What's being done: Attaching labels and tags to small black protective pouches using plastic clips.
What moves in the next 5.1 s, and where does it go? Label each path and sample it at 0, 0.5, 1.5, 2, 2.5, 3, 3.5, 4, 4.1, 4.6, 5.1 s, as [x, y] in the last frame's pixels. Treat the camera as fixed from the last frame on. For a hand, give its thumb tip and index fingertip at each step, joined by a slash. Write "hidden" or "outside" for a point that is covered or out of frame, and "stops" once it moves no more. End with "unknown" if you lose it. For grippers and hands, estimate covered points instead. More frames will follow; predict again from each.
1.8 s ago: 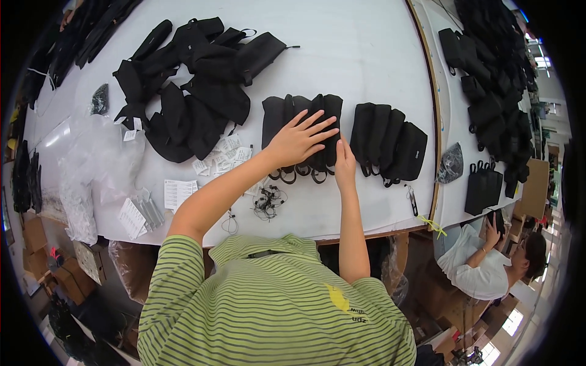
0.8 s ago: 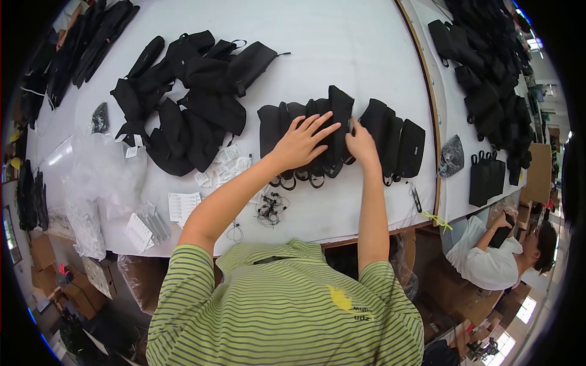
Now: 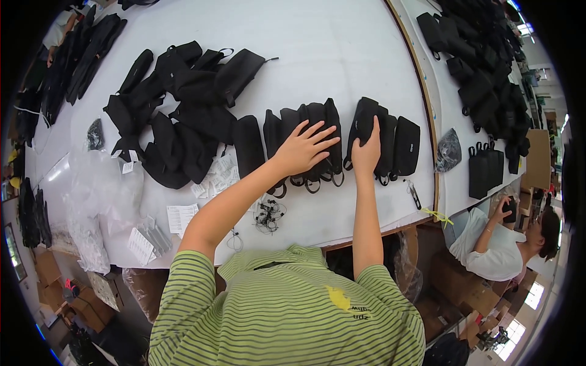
row of black pouches: [288, 145] [290, 145] [291, 137] [302, 137] [314, 141] [318, 139] [318, 146] [160, 234] [153, 262] [174, 283] [178, 276]
black zip pouch: [363, 125] [348, 134] [361, 132] hidden hidden hidden hidden hidden hidden hidden hidden
black zip pouch: [387, 143] [378, 129] [384, 137] [381, 136] [374, 134] hidden hidden hidden hidden hidden hidden
black zip pouch: [407, 146] [407, 146] [407, 146] [406, 143] [373, 130] [376, 131] [365, 149] hidden hidden hidden hidden
left hand: [328, 154]/[339, 137] [337, 151]/[346, 133] [352, 153]/[362, 136] [359, 156]/[372, 142] [265, 140]/[248, 122] [286, 145]/[262, 135] [293, 170]/[277, 141] [159, 290]/[147, 264] [158, 304]/[151, 287] [174, 299]/[175, 297] [176, 288]/[171, 292]
right hand: [360, 137]/[378, 115] [365, 142]/[375, 125] [370, 152]/[387, 140] [387, 147]/[395, 133] [381, 146]/[380, 132] [369, 136]/[369, 134] [348, 165]/[349, 152] [195, 245]/[196, 212] [170, 272]/[167, 243] [167, 281]/[168, 270] [171, 268]/[162, 261]

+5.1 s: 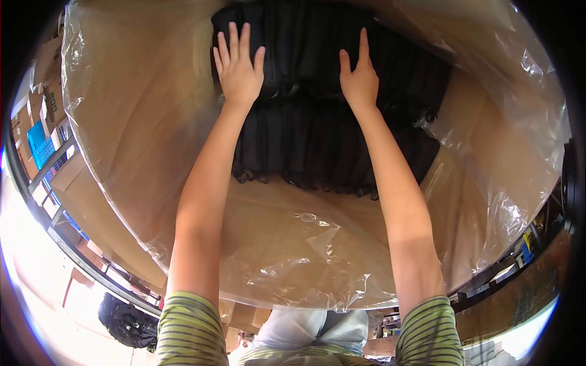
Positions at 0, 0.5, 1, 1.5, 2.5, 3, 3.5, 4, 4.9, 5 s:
row of black pouches: [295, 50] [278, 52] [310, 44] [310, 44] hidden hidden hidden hidden hidden hidden
left hand: [260, 47]/[240, 26] [341, 62]/[333, 31] [324, 224]/[324, 187] unknown
right hand: [341, 54]/[368, 33] [347, 48]/[365, 34] [365, 128]/[377, 109] outside [423, 343]/[422, 342] [422, 344]/[421, 344] [396, 344]/[397, 344] [372, 337]/[370, 337] [380, 335]/[377, 336] [378, 336]/[374, 338]

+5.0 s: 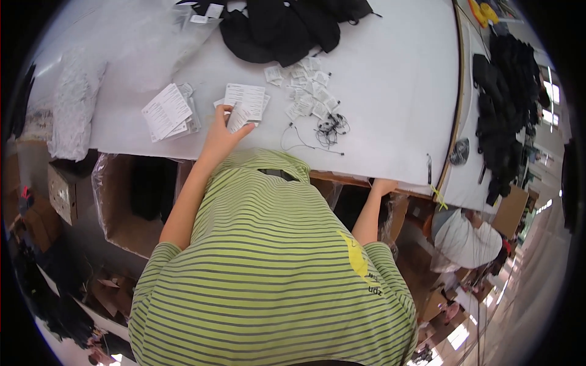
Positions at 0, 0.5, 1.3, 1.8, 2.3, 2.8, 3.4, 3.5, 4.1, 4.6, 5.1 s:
black and white hang tags: [238, 117] [232, 116] [239, 120] [264, 134] [273, 141] [269, 144] [267, 140] [267, 134] [264, 137] [264, 146] [275, 110]
black string clip: [309, 146] [309, 146] [309, 146] [298, 134] [296, 145] [289, 130] [285, 111] [287, 105] [282, 112] [286, 117] [305, 98]
left hand: [253, 126]/[232, 109] [248, 122]/[232, 108] [252, 126]/[241, 111] [260, 135]/[256, 122] [263, 144]/[267, 126] [264, 152]/[274, 126] [266, 141]/[276, 115] [266, 138]/[277, 111] [262, 139]/[276, 111] [262, 138]/[274, 118] [288, 55]/[287, 55]
right hand: [383, 164]/[394, 167] [373, 172]/[392, 188] [383, 176]/[382, 177] [298, 135]/[304, 133] [297, 140]/[300, 140] [283, 134]/[289, 128] [281, 121]/[282, 123] [282, 117]/[282, 119] [279, 121]/[279, 121] [279, 127]/[279, 125] [301, 105]/[294, 111]

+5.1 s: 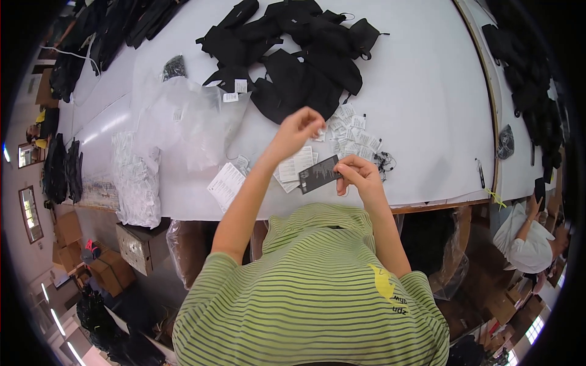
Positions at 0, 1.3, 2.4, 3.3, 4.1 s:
black and white hang tags: [320, 174] [326, 199] [330, 197] [336, 220] [389, 228]
black string clip: [339, 167] [328, 215] [339, 231] [340, 250] [396, 305]
black zip pouch: [338, 70] [321, 181] [336, 226] [343, 231] [335, 228]
left hand: [316, 118]/[316, 117] [317, 204]/[317, 197] [328, 216]/[329, 212] [333, 221]/[316, 212] [323, 237]/[325, 216]
right hand: [339, 167]/[336, 172] [328, 205]/[328, 198] [345, 208]/[334, 206] [343, 228]/[340, 229] [423, 244]/[407, 249]

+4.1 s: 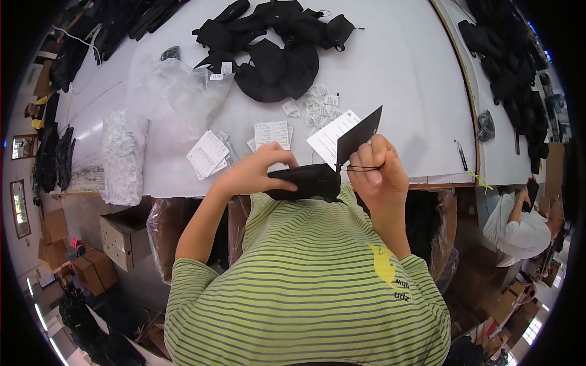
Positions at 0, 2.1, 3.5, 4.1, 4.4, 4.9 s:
black and white hang tags: [350, 137] hidden [410, 128] [391, 125] [342, 172] hidden
black string clip: [359, 168] hidden [380, 152] [377, 154] hidden hidden
black zip pouch: [307, 182] [332, 197] [330, 202] [325, 191] [349, 194] [346, 176]
left hand: [294, 189]/[296, 169] [319, 212]/[316, 201] [317, 217]/[316, 208] [309, 208]/[300, 197] [332, 200]/[331, 187] [330, 120]/[325, 122]
right hand: [390, 151]/[375, 165] [376, 179]/[346, 160] [407, 124]/[408, 126] [395, 121]/[389, 131] [350, 180]/[363, 174] [357, 202]/[357, 187]

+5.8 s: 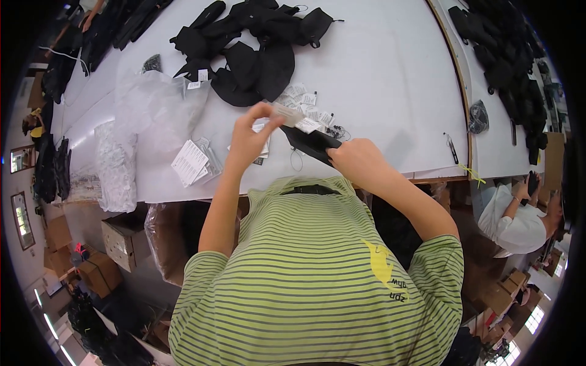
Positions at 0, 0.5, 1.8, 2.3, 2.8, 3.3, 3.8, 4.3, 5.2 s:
black zip pouch: [311, 145] [316, 150] [306, 152] [299, 150] [263, 135] [271, 112] [292, 132] [360, 95] [360, 95]
small white sachet: [287, 114] [304, 142] hidden hidden hidden hidden hidden hidden hidden
black string clip: hidden hidden hidden hidden hidden hidden hidden [330, 133] [301, 137]
left hand: [284, 122]/[278, 120] [294, 146]/[302, 137] [309, 145]/[306, 138] [302, 142]/[301, 137] [259, 112]/[271, 113] [247, 118]/[260, 109] [266, 134]/[261, 124] [252, 144]/[239, 134] [266, 139]/[261, 134]
right hand: [345, 162]/[344, 164] [342, 167]/[341, 167] [338, 104]/[341, 99] [328, 98]/[331, 92] [290, 168]/[295, 163] [292, 166]/[294, 142] [320, 132]/[319, 123] [332, 133]/[335, 129] [301, 140]/[304, 141]

